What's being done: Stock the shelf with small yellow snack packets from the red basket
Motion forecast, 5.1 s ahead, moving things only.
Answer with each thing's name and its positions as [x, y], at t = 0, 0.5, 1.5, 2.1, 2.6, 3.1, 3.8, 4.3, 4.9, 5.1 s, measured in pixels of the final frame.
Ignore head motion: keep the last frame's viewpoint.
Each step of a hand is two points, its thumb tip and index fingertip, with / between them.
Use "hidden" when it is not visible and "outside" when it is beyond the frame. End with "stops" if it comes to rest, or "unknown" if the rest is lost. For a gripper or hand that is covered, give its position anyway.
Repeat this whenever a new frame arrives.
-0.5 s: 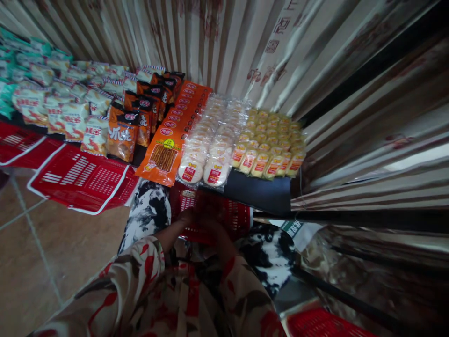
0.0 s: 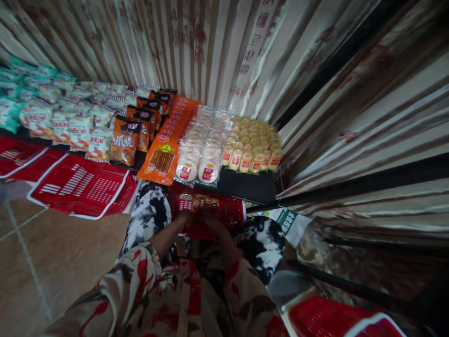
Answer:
small yellow snack packet with red label: hidden [194, 217] [196, 218] [198, 213] [200, 208] [205, 216] [208, 221] [212, 223] [224, 217] [230, 209]

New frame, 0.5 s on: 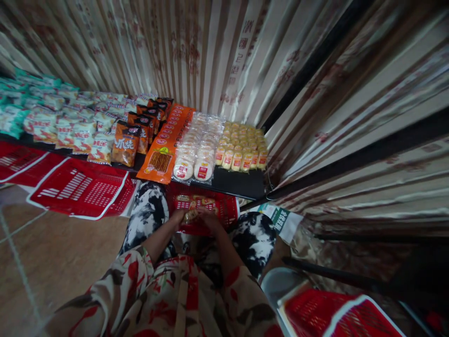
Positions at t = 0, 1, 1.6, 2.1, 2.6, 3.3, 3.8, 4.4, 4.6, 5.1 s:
small yellow snack packet with red label: [191, 215] [193, 215] [195, 210] [196, 205] [201, 212] [204, 216] [208, 217] [218, 210] [224, 202] [241, 185]
left hand: [190, 211]/[192, 212] [192, 210]/[196, 208] [191, 209]/[196, 210] [195, 211]/[197, 211] [197, 210]/[198, 213] [194, 207]/[197, 210] [201, 209]/[201, 210] [218, 219]/[213, 212] [224, 211]/[219, 207] [236, 196]/[236, 194]
right hand: [198, 213]/[197, 210] [201, 212]/[200, 206] [196, 217]/[196, 208] [198, 214]/[197, 215] [203, 215]/[201, 216] [209, 219]/[203, 219] [214, 219]/[212, 222] [225, 203]/[224, 207] [229, 199]/[230, 194] [240, 193]/[241, 187]

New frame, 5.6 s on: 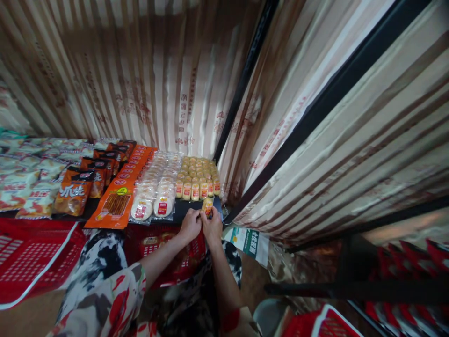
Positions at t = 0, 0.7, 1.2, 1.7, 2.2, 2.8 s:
small yellow snack packet with red label: [208, 207] [215, 193] stops
left hand: [200, 218]/[205, 217] [206, 209]/[208, 198] [205, 210]/[208, 197] [206, 209]/[208, 198] [206, 209]/[208, 197] [202, 215]/[207, 204]
right hand: [203, 212]/[208, 206] [211, 200]/[219, 195] [212, 194]/[214, 192] [210, 201]/[214, 192] [210, 204]/[213, 193] [209, 207]/[212, 193]

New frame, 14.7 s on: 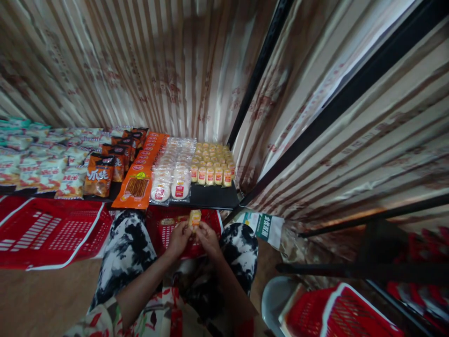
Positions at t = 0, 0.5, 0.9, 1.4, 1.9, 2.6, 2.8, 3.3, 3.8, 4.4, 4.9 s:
small yellow snack packet with red label: [195, 219] [207, 206] [221, 193] [228, 184] [240, 165] [236, 171] [236, 172] [236, 173] [237, 173] [235, 173] [232, 173]
left hand: [194, 227]/[194, 226] [206, 214]/[204, 213] [217, 201]/[217, 200] [221, 193]/[225, 191] [223, 193]/[231, 184] [226, 190]/[232, 181] stops
right hand: [194, 226]/[193, 225] [209, 214]/[207, 210] [222, 203]/[225, 194] [226, 189]/[231, 182] [238, 169]/[247, 159] [235, 172]/[242, 167] [235, 173]/[242, 168] [235, 174]/[241, 169] [235, 174]/[240, 169] [233, 176]/[238, 171] [233, 176]/[236, 172]

